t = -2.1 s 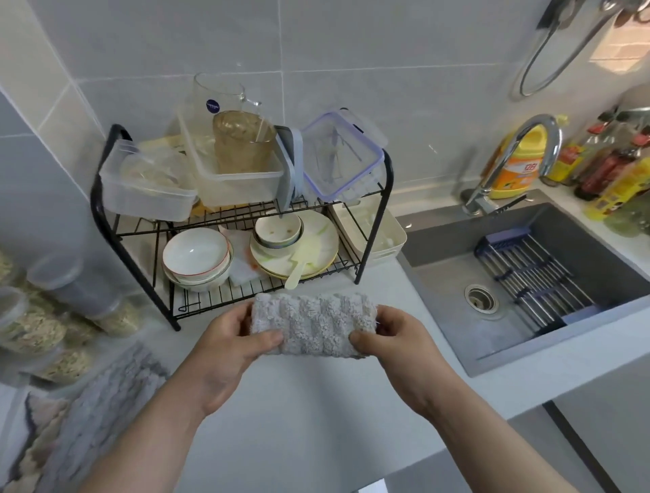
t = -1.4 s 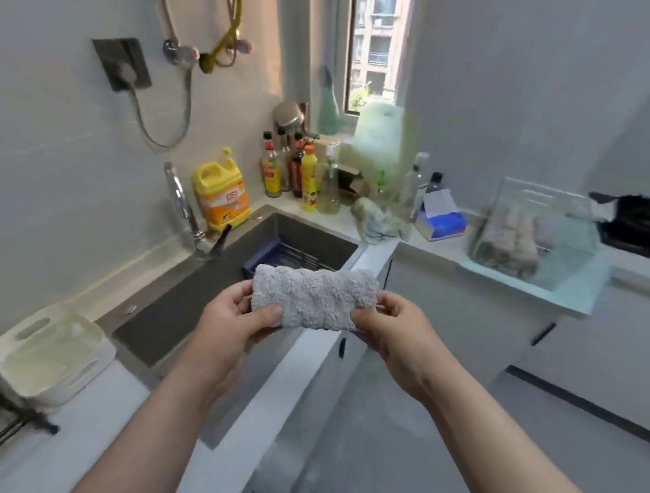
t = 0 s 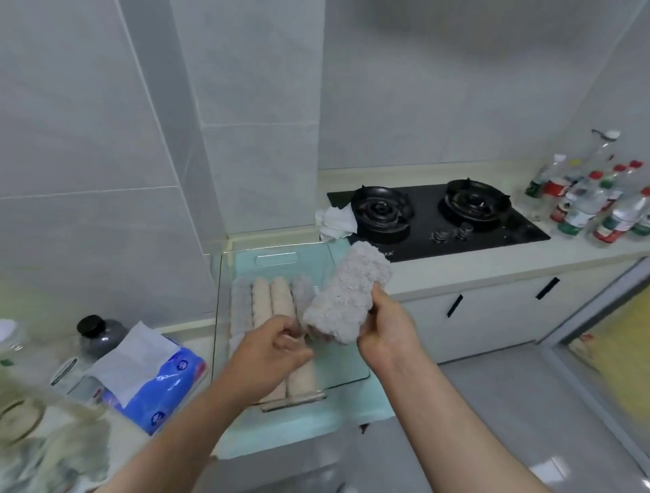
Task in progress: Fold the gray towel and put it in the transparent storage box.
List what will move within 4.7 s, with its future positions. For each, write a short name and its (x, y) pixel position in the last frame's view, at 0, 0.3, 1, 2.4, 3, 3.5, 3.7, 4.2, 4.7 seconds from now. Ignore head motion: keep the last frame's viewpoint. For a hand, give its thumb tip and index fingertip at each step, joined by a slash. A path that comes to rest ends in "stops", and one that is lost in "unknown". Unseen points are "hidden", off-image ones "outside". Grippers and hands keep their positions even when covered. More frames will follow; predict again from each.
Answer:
gray textured towel: (347, 292) (382, 271) (310, 357) (302, 371) (306, 364) (309, 363) stops
left hand: (309, 350)/(304, 336) (311, 354)/(326, 345) (265, 399)/(281, 376) (274, 400)/(278, 403) (281, 384)/(291, 356) (270, 355)/(272, 339) (240, 313)/(244, 307) (192, 265)/(197, 257) outside
right hand: (363, 284)/(353, 279) (387, 269)/(383, 260) (327, 347)/(312, 333) (314, 324)/(299, 354) (317, 319)/(300, 346) (318, 310)/(309, 339) (313, 285)/(319, 303) (334, 237)/(321, 230) (302, 428)/(261, 414)

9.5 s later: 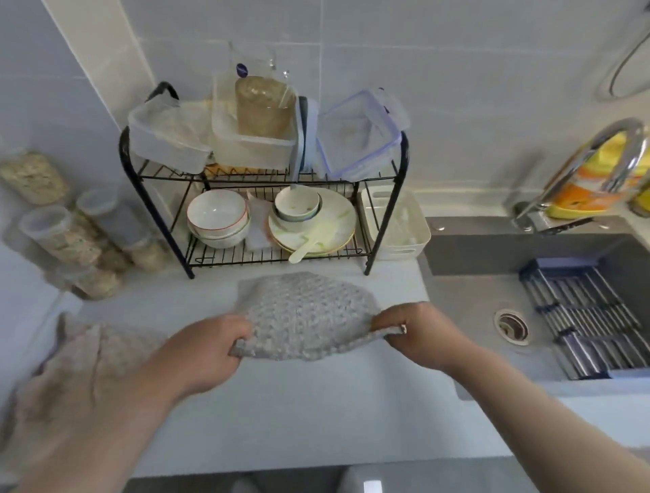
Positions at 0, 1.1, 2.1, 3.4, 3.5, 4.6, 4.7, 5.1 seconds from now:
gray textured towel: (308, 317) (311, 363) (316, 393) (336, 343) (320, 344) (312, 344) (319, 351) (320, 350)
left hand: (235, 352)/(250, 341) (255, 305)/(259, 305) (254, 445)/(251, 429) (286, 376)/(273, 345) (286, 377)/(274, 345) (307, 348)/(269, 309) (305, 335)/(276, 301) (327, 366)/(293, 315)
right hand: (390, 336)/(374, 334) (368, 298)/(357, 285) (383, 444)/(386, 429) (365, 303)/(379, 276) (335, 313)/(350, 281) (345, 359)/(350, 360) (350, 361)/(353, 357) (345, 340)/(348, 342)

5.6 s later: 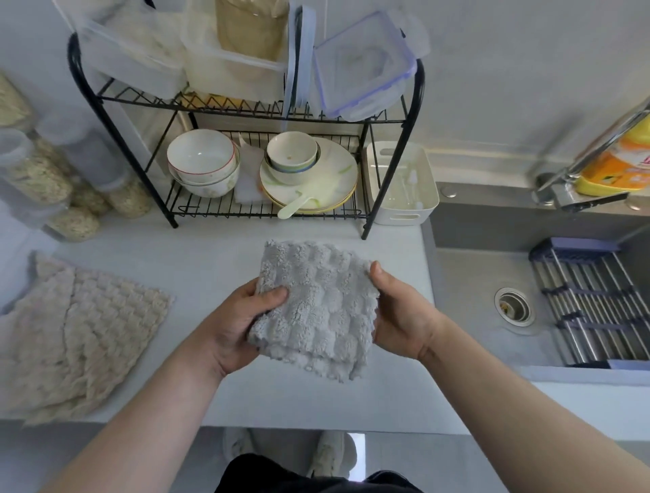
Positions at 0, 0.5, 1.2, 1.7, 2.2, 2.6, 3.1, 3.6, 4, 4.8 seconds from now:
gray textured towel: (315, 308) (278, 293) (251, 264) (554, 400) hidden hidden hidden hidden hidden outside
left hand: (299, 306)/(305, 289) (232, 301)/(244, 273) (193, 270)/(205, 229) (487, 395)/(521, 334) unknown
right hand: (362, 271)/(324, 276) (321, 296)/(305, 271) (275, 287)/(283, 257) outside unknown

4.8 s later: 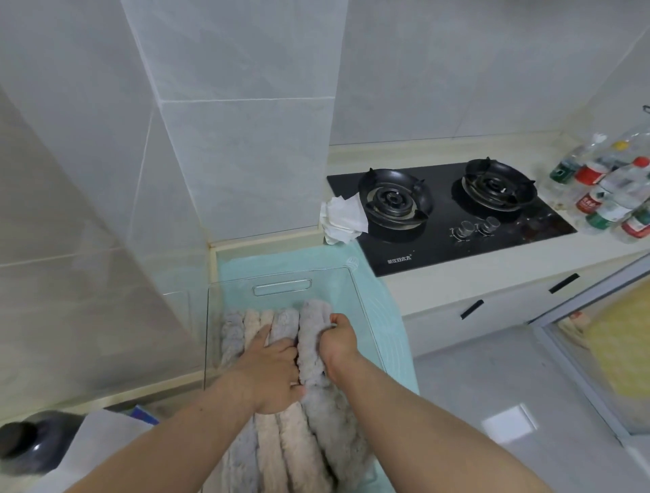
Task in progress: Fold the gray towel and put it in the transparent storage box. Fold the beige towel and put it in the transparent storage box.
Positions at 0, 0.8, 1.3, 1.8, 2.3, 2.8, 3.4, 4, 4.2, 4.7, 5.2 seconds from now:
gray textured towel: (313, 342) (319, 327) (318, 336) (332, 342) (332, 342) hidden hidden hidden hidden hidden hidden
left hand: (307, 383)/(309, 368) (314, 378)/(315, 361) (329, 385)/(330, 360) (306, 350)/(310, 331) (164, 353)/(212, 320) outside unknown
right hand: (327, 332)/(319, 323) (309, 315)/(297, 340) (316, 284)/(312, 314) (330, 292)/(322, 303) (362, 316)/(351, 294) outside unknown

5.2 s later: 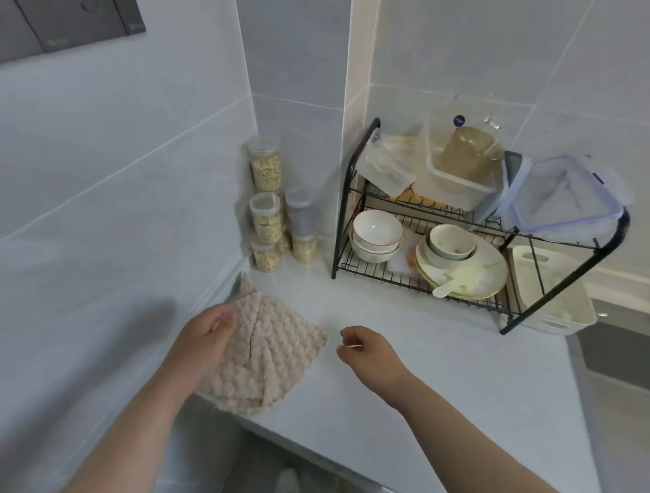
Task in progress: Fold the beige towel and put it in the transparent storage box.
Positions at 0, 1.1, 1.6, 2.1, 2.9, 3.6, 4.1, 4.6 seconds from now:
beige textured towel: (262, 351) (369, 381) (388, 392) (397, 384) (393, 392) (390, 415) (406, 411) (446, 396)
left hand: (237, 309)/(242, 303) (338, 354)/(337, 333) (372, 440)/(371, 353) (371, 434)/(377, 352) (337, 331)/(345, 329) (335, 415)/(330, 407) (396, 437)/(390, 356) (358, 365)/(352, 335)
right hand: (341, 348)/(339, 337) (449, 366)/(459, 350) (453, 462)/(443, 384) (442, 462)/(446, 382) (481, 386)/(478, 381) (461, 474)/(458, 468) (475, 417)/(471, 420) (515, 388)/(497, 387)

